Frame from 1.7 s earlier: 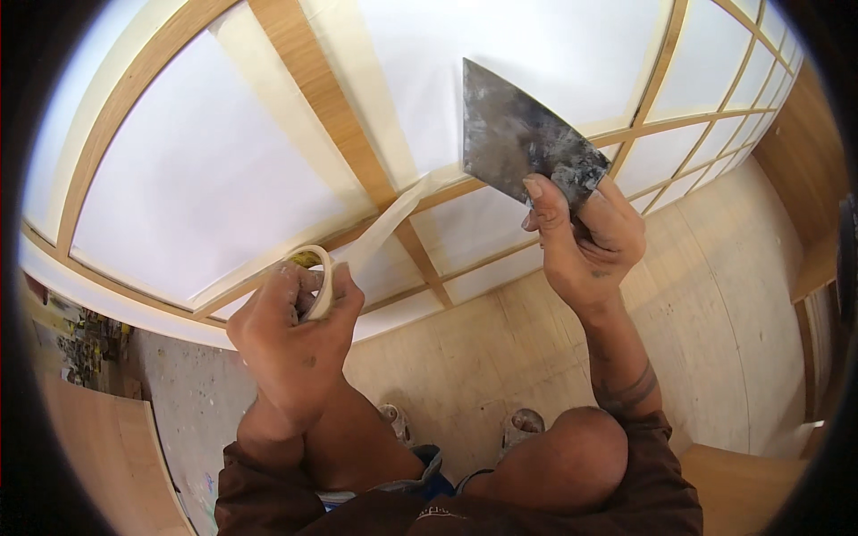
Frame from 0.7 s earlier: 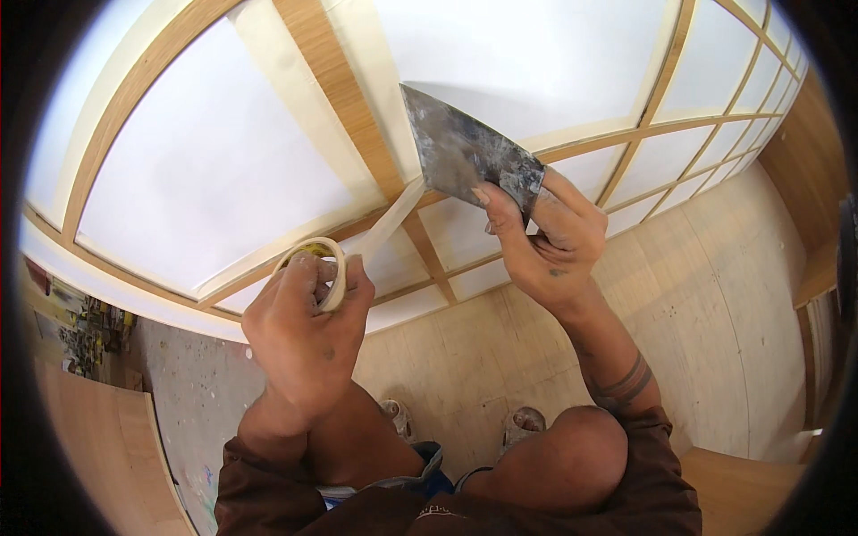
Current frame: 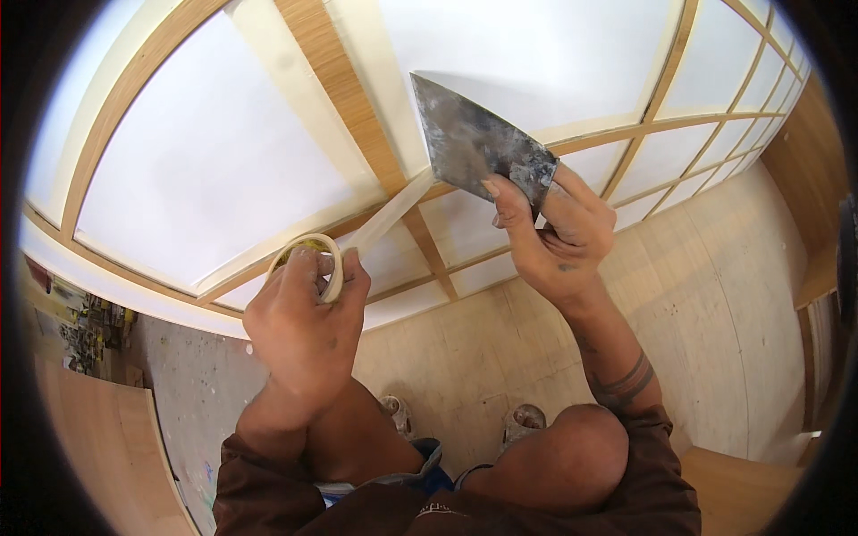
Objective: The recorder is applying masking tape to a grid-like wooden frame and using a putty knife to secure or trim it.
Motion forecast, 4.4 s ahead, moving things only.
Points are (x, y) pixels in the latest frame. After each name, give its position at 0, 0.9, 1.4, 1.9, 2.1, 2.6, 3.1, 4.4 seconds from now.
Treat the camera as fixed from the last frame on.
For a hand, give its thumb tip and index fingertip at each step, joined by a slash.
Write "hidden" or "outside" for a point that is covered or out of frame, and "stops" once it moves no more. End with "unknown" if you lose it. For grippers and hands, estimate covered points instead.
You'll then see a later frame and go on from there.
roll of masking tape: (308, 269) (307, 268) (315, 272) (354, 277) (365, 272) (347, 258) (269, 291) (365, 296)
metal putty knife: (479, 145) (473, 159) (469, 164) (414, 204) (421, 202) (422, 202) (511, 142) (576, 275)
left hand: (346, 254)/(324, 264) (344, 249)/(319, 259) (350, 255)/(323, 269) (385, 257)/(360, 267) (393, 259)/(372, 270) (361, 233)/(336, 241) (256, 270)/(246, 285) (391, 309)/(341, 301)
right hand: (496, 185)/(500, 175) (489, 203)/(500, 196) (481, 205)/(495, 206) (449, 249)/(446, 215) (453, 251)/(452, 210) (445, 249)/(445, 212) (531, 175)/(532, 169) (567, 260)/(555, 259)

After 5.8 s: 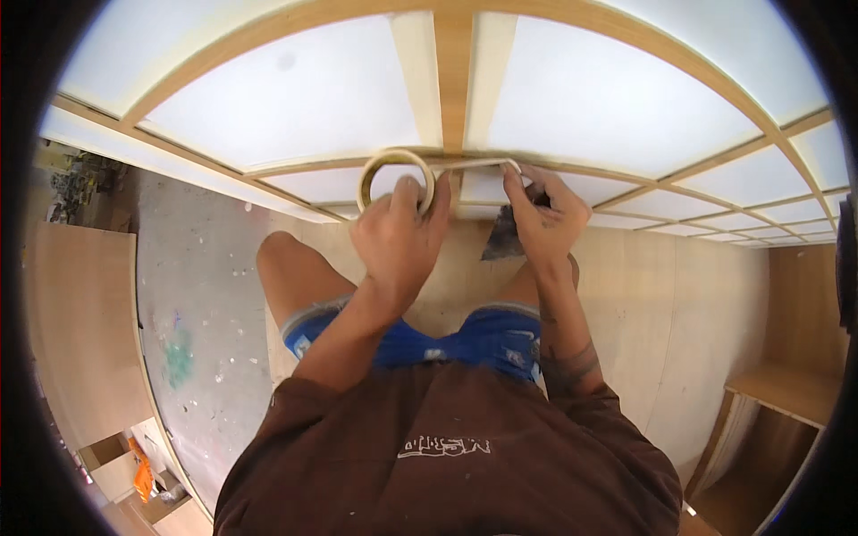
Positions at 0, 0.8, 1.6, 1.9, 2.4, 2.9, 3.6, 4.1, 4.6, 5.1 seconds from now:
roll of masking tape: (397, 185) (402, 174) (405, 172) (403, 171) (406, 170) (403, 171) (407, 179) (415, 175) stops
metal putty knife: (509, 228) (519, 225) (517, 260) (508, 316) (588, 190) (559, 172) (575, 182) (560, 174) (555, 181) (588, 179)
left hand: (447, 180)/(420, 203) (447, 156)/(423, 177) (451, 163)/(427, 179) (448, 161)/(429, 176) (450, 163)/(430, 175) (449, 163)/(428, 177) (457, 182)/(428, 193) stops
right hand: (510, 168)/(521, 162) (508, 153)/(522, 159) (505, 184)/(531, 205) (491, 291)/(504, 286) (572, 201)/(576, 191) (548, 184)/(558, 169) (575, 186)/(582, 174) (557, 183)/(561, 169) (568, 191)/(553, 164) (578, 188)/(587, 175)

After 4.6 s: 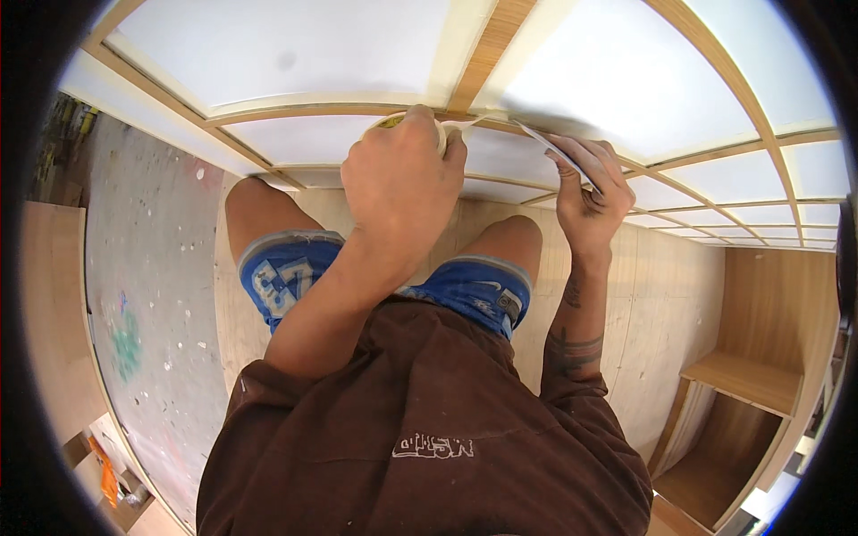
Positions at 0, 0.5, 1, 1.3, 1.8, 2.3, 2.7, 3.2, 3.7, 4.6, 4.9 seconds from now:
roll of masking tape: (405, 130) (405, 131) (431, 141) (424, 135) (397, 129) (395, 131) (397, 131) (399, 130) (408, 123) (322, 171) (315, 188)
metal putty knife: (555, 151) (588, 153) (545, 133) (542, 134) (534, 144) (560, 142) (536, 134) (537, 145) (517, 145) (518, 134) (600, 162)
left hand: (450, 136)/(421, 146) (456, 134)/(425, 148) (453, 144)/(421, 153) (445, 135)/(414, 149) (441, 121)/(413, 140) (444, 123)/(412, 142) unknown
right hand: (565, 163)/(557, 134) (577, 160)/(587, 149) (534, 146)/(543, 140) (533, 148)/(543, 138) (525, 155)/(537, 141) (551, 151)/(561, 143) (531, 144)/(541, 134) (531, 155)/(539, 142) (516, 153)/(522, 138) (524, 146)/(533, 129) (594, 171)/(595, 167)

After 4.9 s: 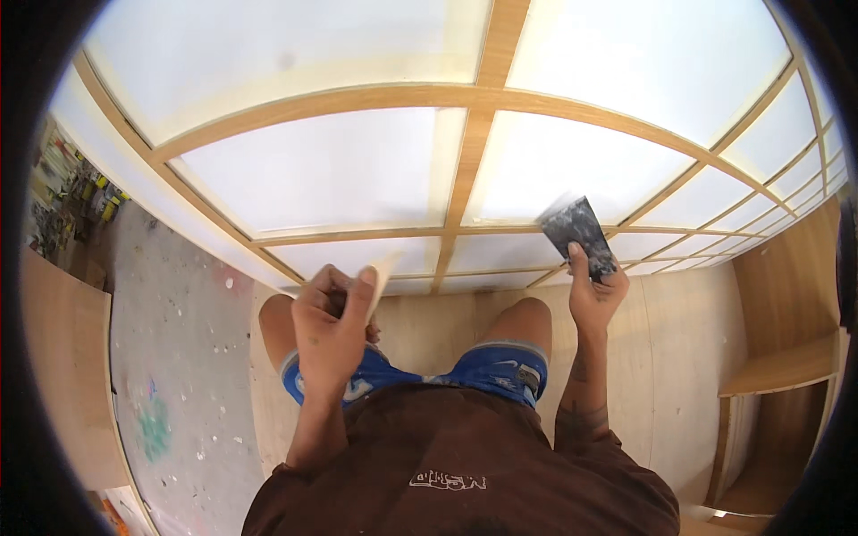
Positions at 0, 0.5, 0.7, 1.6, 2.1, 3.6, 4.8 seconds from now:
roll of masking tape: (359, 295) (422, 263) (447, 266) (474, 255) (481, 235) (558, 326) (561, 299)
metal putty knife: (578, 234) (577, 310) (589, 348) (606, 332) (603, 318) (654, 372) (643, 363)
left hand: (369, 267)/(352, 296) (453, 310)/(416, 291) (470, 332)/(439, 306) (498, 298)/(477, 279) (510, 249)/(483, 246) (582, 293)/(584, 287) (571, 275)/(567, 266)
right hand: (574, 243)/(575, 240) (588, 274)/(574, 265) (571, 242)/(543, 237) (583, 236)/(572, 241) (603, 218)/(604, 204) (615, 306)/(594, 247) (607, 290)/(592, 232)

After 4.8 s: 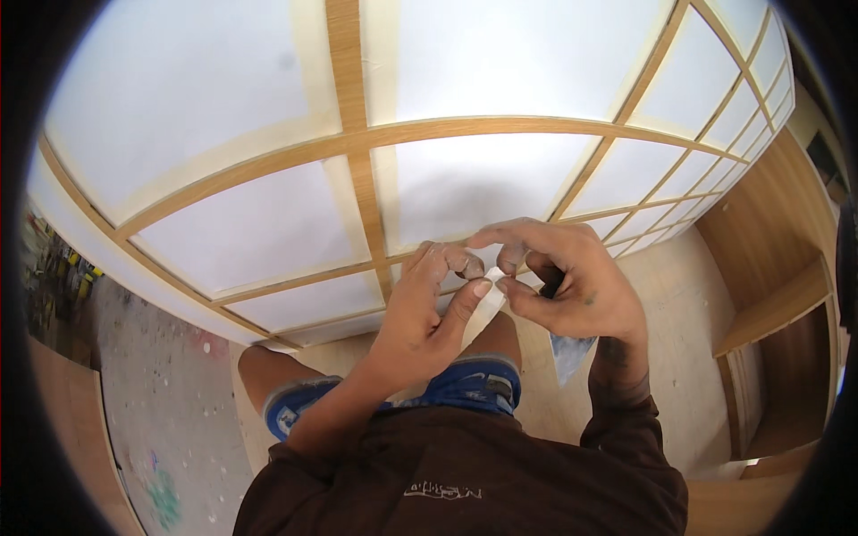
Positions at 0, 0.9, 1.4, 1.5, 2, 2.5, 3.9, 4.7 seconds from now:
roll of masking tape: (475, 306) (464, 256) (392, 242) (353, 224) (387, 137) (382, 141) (386, 150) (386, 177)
metal putty knife: (570, 348) (626, 268) (653, 240) (623, 236) (603, 199) (604, 195) (579, 249) (501, 376)
left hand: (479, 281)/(474, 274) (464, 315)/(453, 294) (419, 299)/(395, 299) (391, 278)/(366, 286) (443, 157)/(411, 155) (437, 156)/(407, 159) (445, 166)/(421, 154) (446, 190)/(417, 194)
right hand: (515, 287)/(481, 237) (594, 171)/(593, 161) (676, 150)/(674, 145) (640, 142)/(640, 140) (610, 115)/(615, 111) (605, 118)/(613, 116) (619, 160)/(594, 207) (509, 375)/(489, 351)

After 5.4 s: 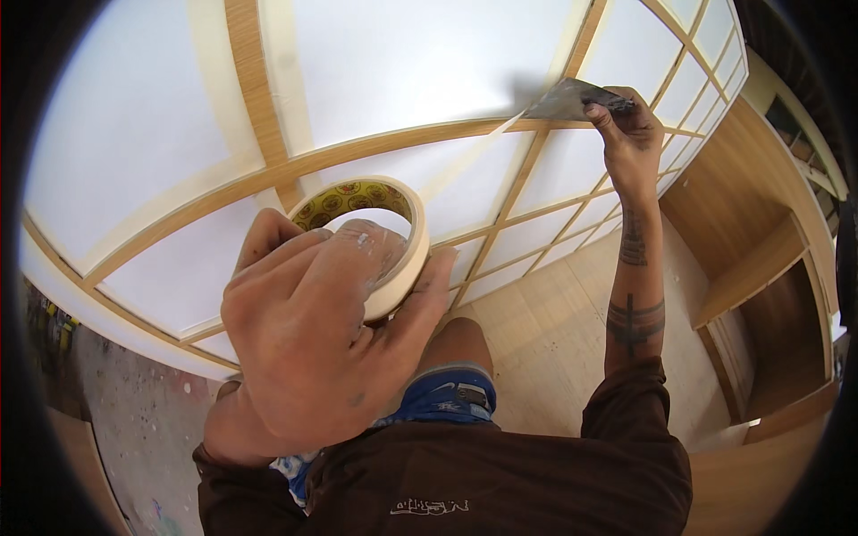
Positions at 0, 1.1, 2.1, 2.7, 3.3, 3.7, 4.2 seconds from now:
roll of masking tape: (357, 247) (338, 225) (314, 200) (305, 191) stops
metal putty knife: (576, 100) (587, 104) (580, 105) (580, 98) (443, 97) (381, 106) (567, 93)
left hand: (418, 267)/(390, 266) (392, 239)/(364, 241) (373, 198)/(340, 208) (359, 187)/(326, 193) (359, 191)/(320, 190) (353, 188)/(321, 182) (354, 195)/(320, 192)
right hand: (585, 100)/(590, 91) (601, 106)/(609, 99) (593, 107)/(602, 101) (588, 98)/(591, 97) (444, 137)/(463, 92) (385, 160)/(398, 105) (578, 92)/(576, 89)

